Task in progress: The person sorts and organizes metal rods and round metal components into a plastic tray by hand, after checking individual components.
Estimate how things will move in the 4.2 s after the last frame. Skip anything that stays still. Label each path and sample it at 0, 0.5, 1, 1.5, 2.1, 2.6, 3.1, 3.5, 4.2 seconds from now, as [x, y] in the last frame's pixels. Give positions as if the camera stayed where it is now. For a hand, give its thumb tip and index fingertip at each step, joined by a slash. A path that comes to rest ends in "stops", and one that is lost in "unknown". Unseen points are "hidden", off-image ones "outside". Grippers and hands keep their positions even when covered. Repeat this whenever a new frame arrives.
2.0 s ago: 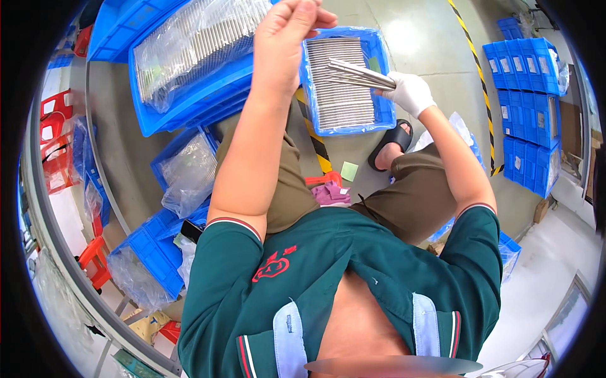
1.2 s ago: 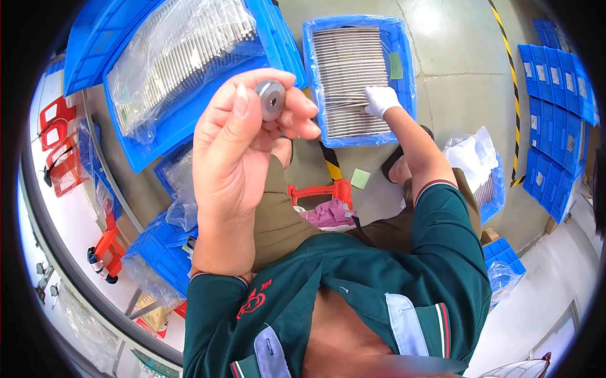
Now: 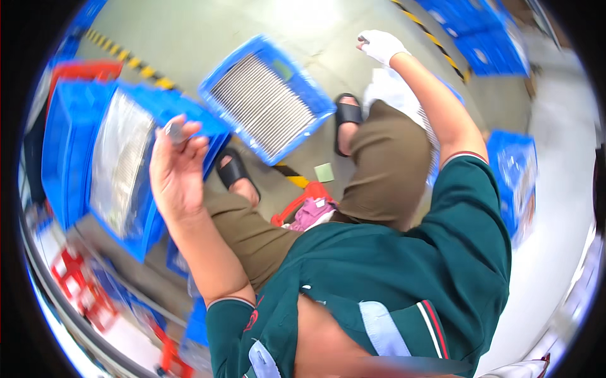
small round metal ring gauge: [175, 131] [209, 118] [199, 138] [194, 138] [191, 137] [191, 139] [191, 140] [188, 144] [203, 138]
left hand: [158, 137]/[179, 119] [197, 111]/[212, 110] [190, 129]/[201, 131] [184, 129]/[195, 131] [182, 129]/[193, 132] unknown
right hand: [359, 50]/[362, 46] [442, 151]/[442, 146] [411, 158]/[409, 156] [408, 160]/[404, 156] [405, 149]/[405, 144] [401, 148]/[401, 144] [397, 147]/[396, 142] [400, 143]/[399, 145] [412, 135]/[415, 135]

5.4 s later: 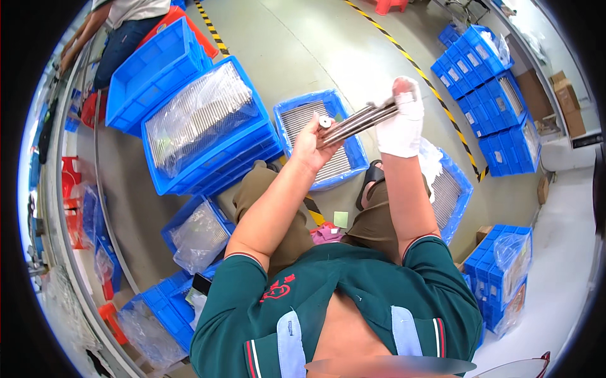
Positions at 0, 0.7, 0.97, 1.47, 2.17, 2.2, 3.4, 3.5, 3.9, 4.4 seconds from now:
small round metal ring gauge: [325, 122] hidden hidden hidden hidden hidden [291, 100] [294, 101] [293, 103] [300, 115]
bunch of steel rods: [360, 122] [324, 160] [312, 139] [326, 120] [383, 98] [384, 98] [339, 104] [335, 108] [328, 112] [333, 112]
left hand: [313, 113]/[330, 120] [318, 103]/[310, 113] [250, 85]/[259, 89] [297, 110]/[297, 114] [278, 111]/[278, 127] [285, 112]/[286, 127] [267, 87]/[299, 90] [264, 89]/[299, 91] [280, 96]/[299, 97] [303, 110]/[305, 110]
right hand: [411, 81]/[403, 87] [334, 173]/[333, 188] [329, 160]/[329, 177] [338, 142]/[340, 150] [370, 110]/[368, 115] [370, 110]/[367, 114] [350, 130]/[350, 131] [349, 133]/[349, 132] [347, 132]/[351, 131] [349, 135]/[350, 137]

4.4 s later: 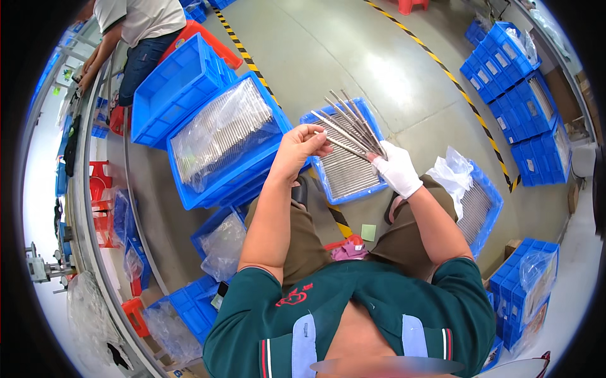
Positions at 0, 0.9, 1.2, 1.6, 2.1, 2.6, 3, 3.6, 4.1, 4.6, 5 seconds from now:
small round metal ring gauge: [319, 135] [307, 137] [306, 133] [312, 143] [302, 137] [293, 133] [305, 143] [306, 138] [284, 128] [289, 127] [293, 126]
bunch of steel rods: [353, 130] [348, 143] [345, 147] [343, 149] [338, 157] [336, 162] [335, 167] [332, 179] [335, 171] [353, 155] [359, 152]
left hand: [321, 131]/[324, 130] [306, 137]/[310, 133] [302, 134]/[306, 128] [312, 142]/[313, 135] [301, 137]/[305, 136] [293, 136]/[297, 134] [306, 143]/[310, 137] [303, 138]/[310, 138] [280, 124]/[290, 123] [340, 122]/[346, 122] [299, 107]/[309, 111]
right hand: [370, 155]/[372, 156] [366, 164]/[369, 170] [366, 166]/[368, 174] [362, 167]/[367, 171] [359, 171]/[362, 181] [357, 175]/[365, 187] [355, 178]/[362, 188] [352, 189]/[362, 197] [358, 190]/[358, 188] [365, 178]/[371, 170] [375, 161]/[381, 153]

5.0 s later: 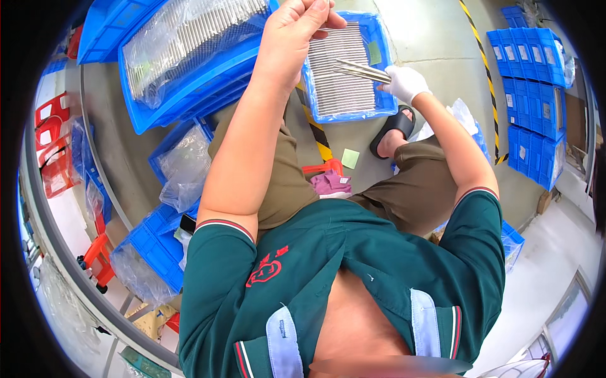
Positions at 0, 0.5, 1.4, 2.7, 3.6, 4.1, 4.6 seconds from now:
small round metal ring gauge: [304, 21] [317, 21] [318, 37] [314, 42] [311, 40] [291, 41] [289, 45]
bunch of steel rods: [364, 72] [344, 108] hidden hidden hidden hidden hidden
left hand: outside/[334, 7] [305, 8]/[322, 14] [309, 25]/[324, 31] [309, 29]/[325, 35] [306, 27]/[313, 38] [289, 29]/[296, 39] [286, 32]/[291, 43]
right hand: [381, 87]/[388, 80] [347, 110]/[360, 106] [340, 99]/[339, 99] [367, 79]/[370, 90] [444, 196]/[444, 194] [434, 164]/[434, 164] [442, 186]/[441, 185]

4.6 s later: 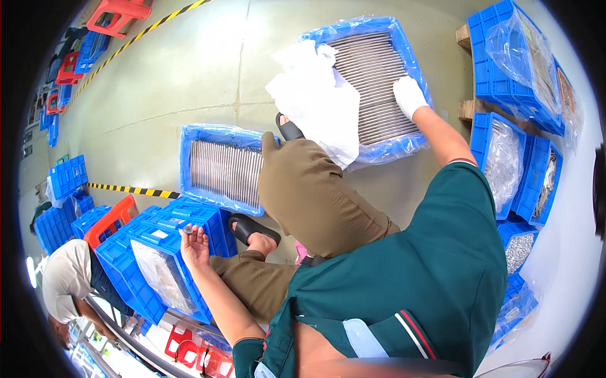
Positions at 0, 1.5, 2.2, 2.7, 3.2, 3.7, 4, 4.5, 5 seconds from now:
small round metal ring gauge: [188, 229] [188, 223] [160, 229] hidden hidden hidden hidden hidden hidden
bunch of steel rods: hidden [395, 105] [154, 169] [179, 226] [179, 200] [162, 169] [160, 182] [192, 227] [200, 211]
single steel rod: hidden hidden hidden [193, 240] [167, 237] [162, 198] [160, 199] hidden hidden
left hand: [179, 231]/[188, 226] [178, 226]/[187, 219] [153, 236]/[160, 225] [164, 247]/[171, 250] [161, 259]/[170, 264] [193, 212]/[205, 216] [194, 206]/[212, 209] [159, 253]/[158, 250] [167, 267]/[177, 268]
right hand: [398, 90]/[398, 89] [401, 126]/[405, 130] [185, 180]/[198, 180] [200, 210]/[209, 207] [199, 194]/[210, 193] [180, 188]/[183, 188] [181, 198]/[182, 199] [213, 221]/[218, 217] [218, 204]/[223, 199]

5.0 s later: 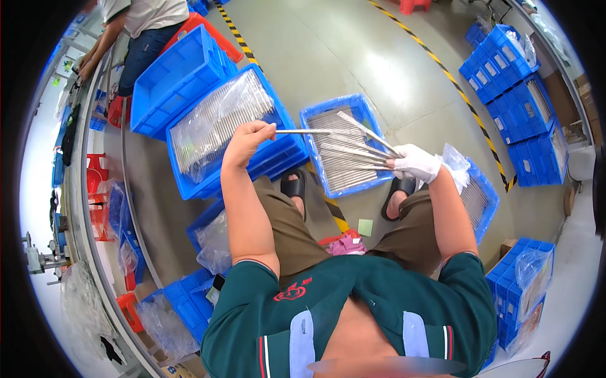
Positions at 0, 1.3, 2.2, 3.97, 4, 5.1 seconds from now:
small round metal ring gauge: hidden [296, 130] [299, 124] [295, 118] [294, 118] [287, 121]
bunch of steel rods: [362, 147] [361, 108] [342, 126] [344, 135] [342, 136] [336, 143]
left hand: [277, 126]/[276, 137] [293, 115]/[303, 119] [281, 110]/[309, 110] [289, 115]/[297, 116] [289, 115]/[298, 117] [282, 123]/[287, 120]
right hand: [386, 164]/[387, 166] [373, 135]/[371, 137] [364, 148]/[366, 148] [367, 152]/[369, 160] [366, 153]/[369, 160] [358, 158]/[360, 168]

